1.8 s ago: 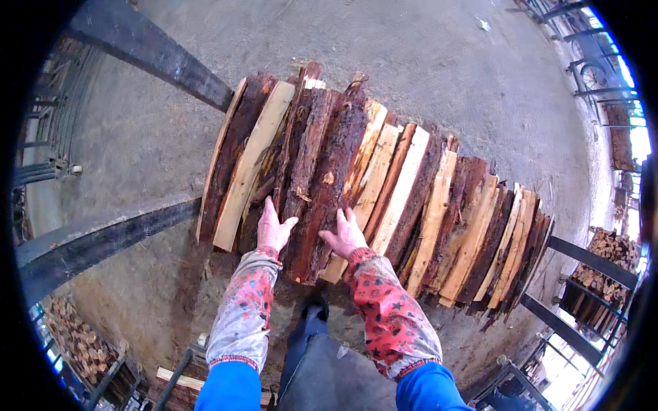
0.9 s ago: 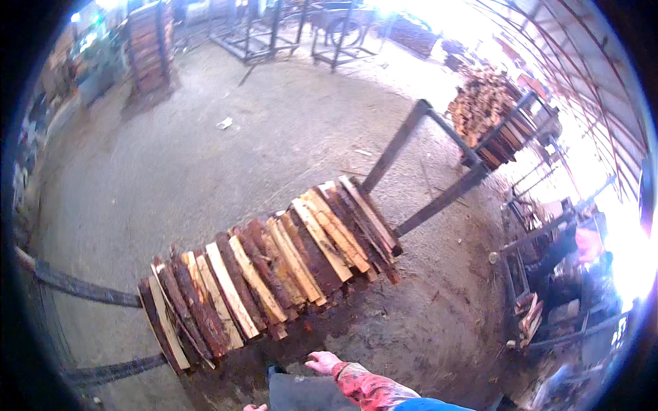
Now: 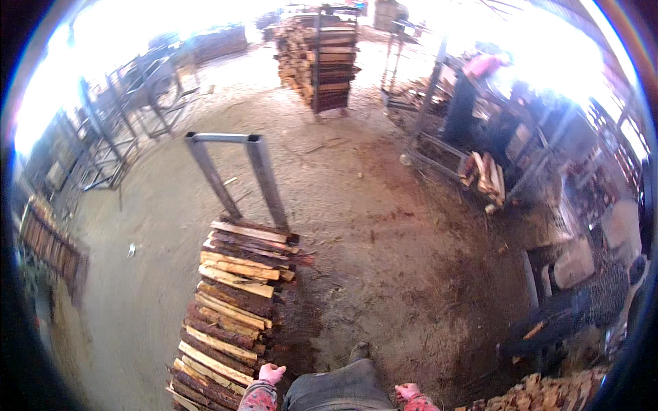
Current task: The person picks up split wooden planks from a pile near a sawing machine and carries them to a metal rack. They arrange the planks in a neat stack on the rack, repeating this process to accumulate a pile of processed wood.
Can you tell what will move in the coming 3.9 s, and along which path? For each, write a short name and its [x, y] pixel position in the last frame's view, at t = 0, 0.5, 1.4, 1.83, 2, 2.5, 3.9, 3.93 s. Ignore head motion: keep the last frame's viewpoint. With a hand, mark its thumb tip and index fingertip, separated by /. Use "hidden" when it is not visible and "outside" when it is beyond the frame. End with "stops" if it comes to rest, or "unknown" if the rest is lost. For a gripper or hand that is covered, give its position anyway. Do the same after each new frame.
left hand: [285, 368]/[278, 370] [308, 351]/[304, 356] [375, 267]/[368, 270] [414, 273]/[408, 276] [426, 269]/[419, 270] [460, 244]/[455, 243] [559, 237]/[556, 237] [564, 239]/[561, 239]
right hand: [395, 387]/[397, 390] [411, 354]/[412, 357] [435, 358]/[432, 362] [460, 346]/[458, 350] [479, 329]/[477, 334] [494, 316]/[489, 320] [573, 295]/[572, 298] [578, 293]/[577, 297]

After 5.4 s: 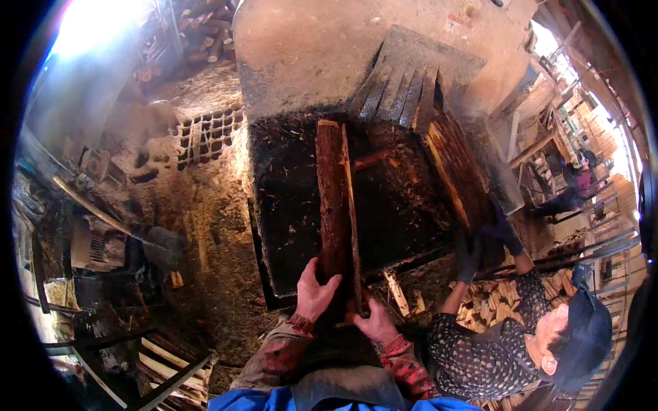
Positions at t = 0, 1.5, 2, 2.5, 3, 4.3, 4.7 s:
long pale plank with ragged end: [353, 221] [346, 236] [347, 245] [355, 231] [353, 226] hidden hidden
dark rough bark slab: hidden [368, 189] [350, 207] [343, 212] [336, 205] stops
thin tan plank: hidden hidden hidden hidden hidden [362, 209] [362, 236]
left hand: [338, 277]/[317, 256] [342, 247]/[323, 240] [339, 245]/[323, 238] [334, 241]/[320, 236] [323, 235]/[318, 233] [352, 245]/[321, 235] [348, 246]/[316, 234]
right hand: [348, 316]/[357, 292] [397, 246]/[413, 223] [372, 279]/[392, 248] [345, 300]/[372, 272] [336, 276]/[362, 250] [367, 300]/[375, 280] [387, 265]/[395, 249]

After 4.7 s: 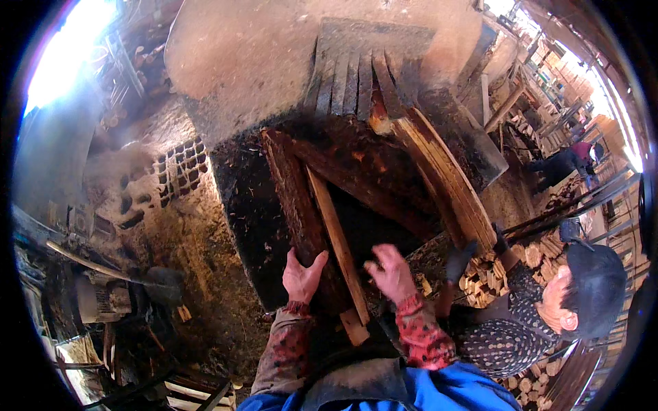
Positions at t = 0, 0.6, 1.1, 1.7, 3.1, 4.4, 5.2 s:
thin tan plank: [337, 241] [344, 229] [339, 222] [344, 236] hidden [358, 278] [354, 274]
dark brown bark slab: [365, 187] [331, 216] [317, 216] [321, 219] stops
narrow pale plank: hidden [382, 182] [382, 182] [378, 180] [340, 213] [342, 212] [345, 206]
right hand: [369, 266]/[375, 248] [354, 261]/[364, 242] [328, 274]/[339, 252] [404, 238]/[414, 215] [349, 280]/[357, 256] [368, 233]/[364, 214] [348, 261]/[350, 250]

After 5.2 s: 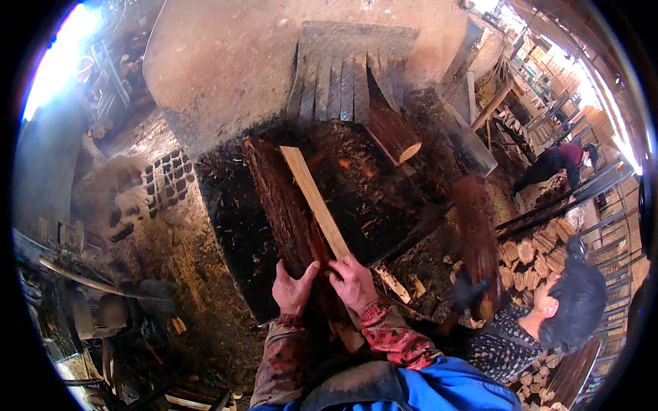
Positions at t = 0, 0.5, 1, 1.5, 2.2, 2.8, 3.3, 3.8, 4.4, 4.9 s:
brown bark slab: [389, 132] [395, 135] [398, 143] [403, 153] [403, 156] [341, 239] [299, 232] [302, 227] [305, 231] [300, 230]
right hand: [332, 272]/[333, 261] [407, 170]/[416, 162] [412, 161]/[425, 154] [420, 178]/[438, 163] [419, 191]/[425, 183] [359, 283]/[367, 260] [328, 283]/[333, 263] [322, 287]/[329, 268] [338, 275]/[344, 258] [361, 265]/[376, 241]

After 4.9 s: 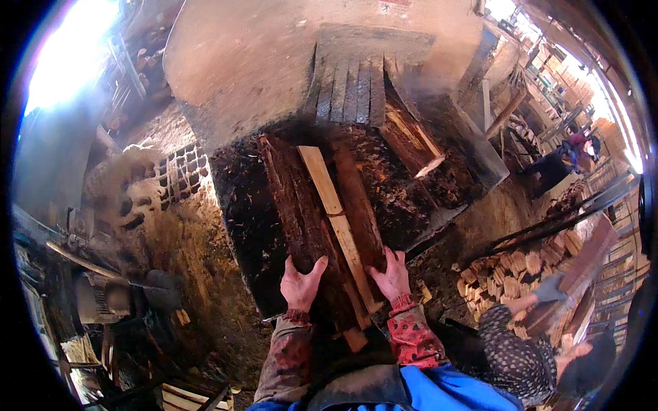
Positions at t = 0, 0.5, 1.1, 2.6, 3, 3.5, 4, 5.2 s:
narrow pale plank: [340, 226] [324, 207] [349, 228] [357, 249] hidden hidden hidden hidden
smooth red-brown slab: [360, 214] [350, 214] [333, 225] [332, 219] hidden hidden hidden hidden
wide reddish bark slab: hidden hidden [403, 141] [360, 187] [348, 213] [327, 229] [329, 229] [324, 226]
narrow dark slab: hidden hidden hidden hidden hidden hidden [403, 139] [343, 205]
right hand: [370, 266]/[386, 244] [364, 270]/[372, 252] [421, 149]/[427, 137] [383, 243]/[385, 225] [372, 268]/[378, 249] [346, 273]/[354, 252] [413, 152]/[426, 134] [360, 305]/[372, 285]

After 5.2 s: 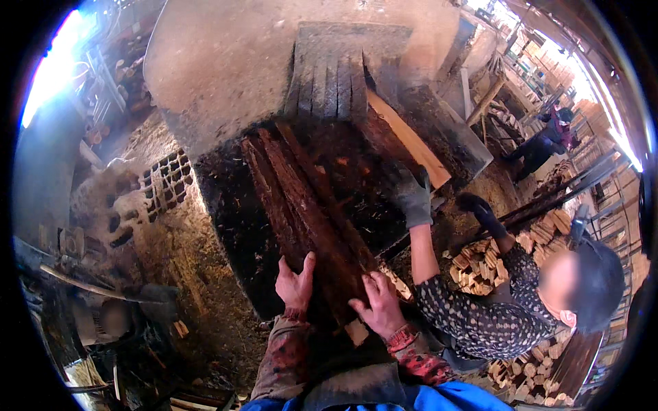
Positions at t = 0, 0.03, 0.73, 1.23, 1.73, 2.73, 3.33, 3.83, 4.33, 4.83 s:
narrow dark slab: [331, 202] [334, 206] [339, 200] [351, 208] [351, 208] hidden hidden hidden hidden hidden
flat yellowish plank: hidden hidden [411, 173] [411, 173] [413, 176] [339, 190] [319, 184] [321, 186] [329, 195] [330, 197]
right hand: [356, 298]/[365, 278] [351, 302]/[362, 279] [364, 262]/[372, 241] [402, 248]/[411, 234] [432, 227]/[444, 200] [359, 248]/[373, 228] [341, 213]/[344, 207] [349, 256]/[358, 235] [344, 271]/[356, 246] [344, 271]/[357, 246]

